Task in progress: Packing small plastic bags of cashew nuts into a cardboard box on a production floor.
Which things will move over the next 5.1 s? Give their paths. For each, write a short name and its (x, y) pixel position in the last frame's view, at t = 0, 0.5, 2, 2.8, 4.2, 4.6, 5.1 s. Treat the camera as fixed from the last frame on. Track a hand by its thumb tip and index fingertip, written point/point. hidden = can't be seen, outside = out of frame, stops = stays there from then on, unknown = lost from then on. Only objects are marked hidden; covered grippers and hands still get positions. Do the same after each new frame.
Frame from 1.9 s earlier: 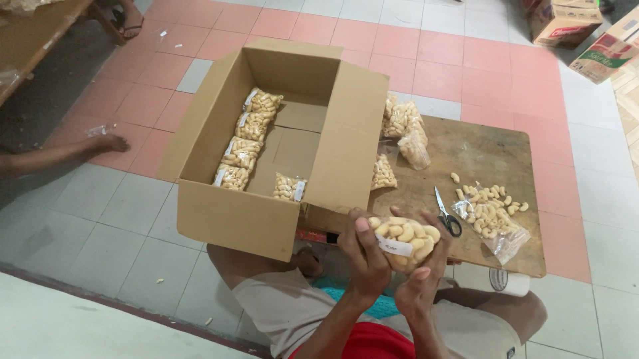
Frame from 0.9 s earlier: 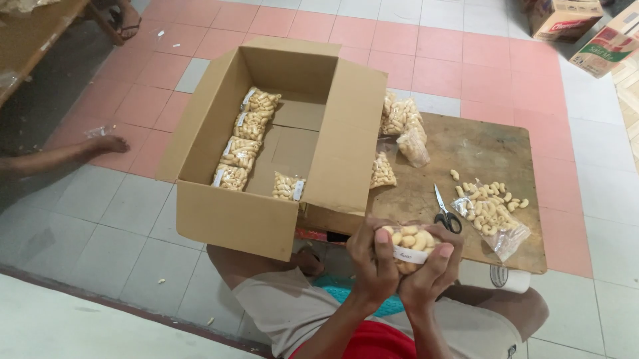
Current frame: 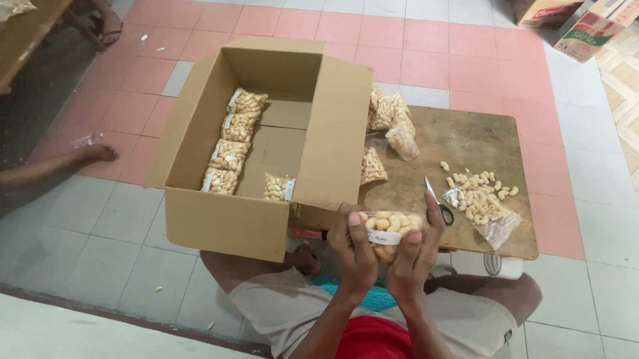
small labeled bag of cashews: (390, 232) (395, 236) (404, 236) stops
left hand: (353, 217)/(371, 220) (357, 218)/(377, 222) (408, 245)/(392, 219) (374, 227)/(393, 221) (364, 235)/(386, 225) (407, 243)/(391, 226) (381, 231)/(389, 220)
right hand: (419, 233)/(431, 198) (425, 258)/(408, 229) (420, 245)/(418, 230) (430, 234)/(417, 226) (416, 257)/(415, 235) (416, 241)/(418, 234) (415, 246)/(428, 236)

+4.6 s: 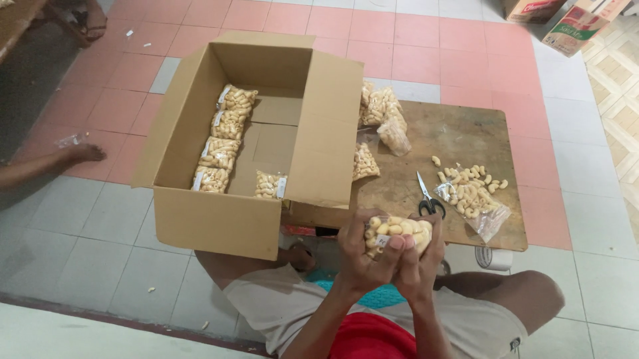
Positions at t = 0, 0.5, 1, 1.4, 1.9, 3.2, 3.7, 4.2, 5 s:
small labeled bag of cashews: (395, 234) (396, 234) (397, 236) (396, 234) (395, 233) (398, 236) (399, 237) (400, 229) (347, 219)
left hand: (401, 238)/(385, 222) (375, 226)/(383, 216) (400, 240)/(385, 221) (378, 227)/(384, 215) (368, 236)/(382, 216) (385, 225)/(389, 215) (361, 225)/(389, 214) (384, 220)/(391, 210) (305, 203)/(328, 204)
right hand: (410, 236)/(411, 229) (409, 241)/(422, 230) (410, 242)/(412, 229) (416, 231)/(410, 223) (426, 245)/(410, 219) (420, 234)/(417, 226) (449, 240)/(406, 228) (422, 230)/(416, 221) (343, 249)/(358, 217)

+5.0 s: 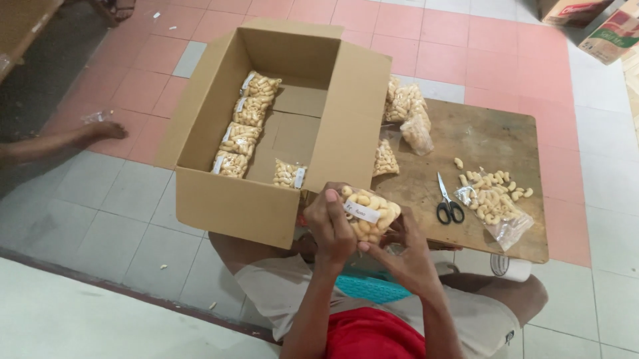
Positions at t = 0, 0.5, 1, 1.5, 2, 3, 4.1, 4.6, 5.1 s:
small labeled bag of cashews: (367, 214) (363, 187) (277, 149) (285, 133) (292, 149) (298, 153) stops
small labeled bag of cashews with loose top: (384, 158) (384, 158) (384, 158) (384, 158) (384, 158) (384, 158) (384, 158) (403, 167) (464, 204)
left hand: (328, 194)/(350, 197) (351, 212)/(331, 153) (279, 160)/(270, 138) (294, 133)/(283, 114) (294, 142)/(298, 132) (300, 147)/(292, 139) (317, 146)/(324, 118) (361, 196)/(361, 160) (435, 196)/(450, 175)
right hand: (360, 244)/(378, 213) (366, 214)/(388, 188) (347, 223)/(347, 207) (363, 266)/(369, 269) (359, 272)/(368, 280) (352, 275)/(364, 281) (374, 200)/(380, 181) (404, 175)/(410, 162) (475, 221)/(475, 198)

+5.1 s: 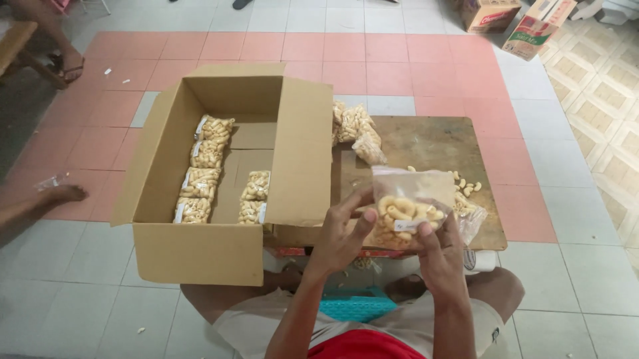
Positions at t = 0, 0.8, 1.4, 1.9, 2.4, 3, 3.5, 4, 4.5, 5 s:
small labeled bag of cashews with loose top: (409, 210) (362, 243) (369, 267) (379, 277) (371, 271) (365, 282) (354, 264) (351, 267) stops
left hand: (372, 211)/(389, 187) (350, 224)/(358, 219) (367, 239)/(365, 242) (371, 243)/(376, 244) (371, 245)/(366, 249) (371, 245)/(367, 245) (352, 236)/(351, 239) (349, 234)/(340, 248) (358, 233)/(347, 247) (357, 238)/(343, 249)
right hand: (424, 224)/(423, 202) (384, 239)/(391, 228) (382, 246)/(379, 247) (395, 253)/(401, 261) (383, 250)/(377, 247) (381, 245)/(393, 262) (367, 247)/(369, 240) (366, 241)/(366, 249) (367, 245)/(373, 253) (364, 243)/(372, 260)

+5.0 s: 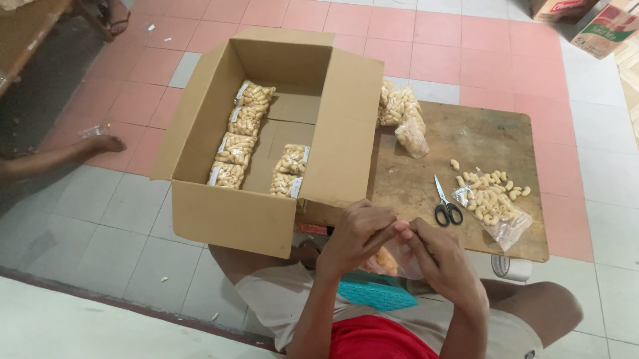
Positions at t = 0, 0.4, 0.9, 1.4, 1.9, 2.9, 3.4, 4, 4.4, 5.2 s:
small labeled bag of cashews with loose top: (388, 260) (389, 260) (396, 257) (399, 261) (490, 293) (566, 342) (447, 268) (384, 260) (400, 272) (424, 260)
left hand: (403, 226)/(384, 235) (399, 222)/(390, 233) (401, 225)/(398, 232) (411, 232)/(389, 242) (503, 242)/(511, 254) (610, 308)/(550, 302) (463, 236)/(434, 246) (385, 225)/(383, 230) (405, 233)/(407, 241) (440, 219)/(440, 217)
right hand: (405, 232)/(411, 251) (402, 243)/(404, 239) (410, 236)/(408, 236) (414, 243)/(411, 239) (520, 259)/(514, 261) (595, 329)/(582, 320) (462, 250)/(458, 250) (388, 243)/(393, 241) (422, 239)/(426, 253) (447, 222)/(446, 232)

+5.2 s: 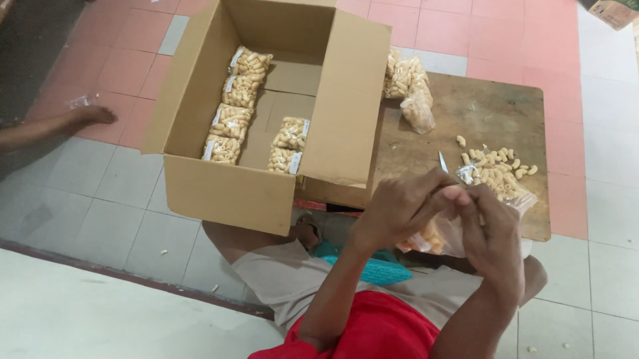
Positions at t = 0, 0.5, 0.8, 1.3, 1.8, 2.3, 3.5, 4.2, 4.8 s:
small labeled bag of cashews with loose top: (431, 235) (456, 254) (438, 251) (414, 243) (413, 249) (416, 248) (413, 246) stops
left hand: (452, 193)/(451, 191) (476, 223)/(466, 222) (453, 215)/(437, 221) (428, 209)/(426, 209) (426, 204)/(413, 220) (428, 215)/(406, 224) (425, 211)/(416, 213) (424, 209)/(396, 222) (422, 207)/(419, 212)
right hand: (458, 196)/(455, 207) (474, 229)/(472, 229) (457, 225)/(451, 236) (428, 225)/(430, 213) (436, 212)/(439, 235) (423, 227)/(425, 228) (429, 219)/(432, 232) (427, 222)/(432, 238) (423, 220)/(429, 226)

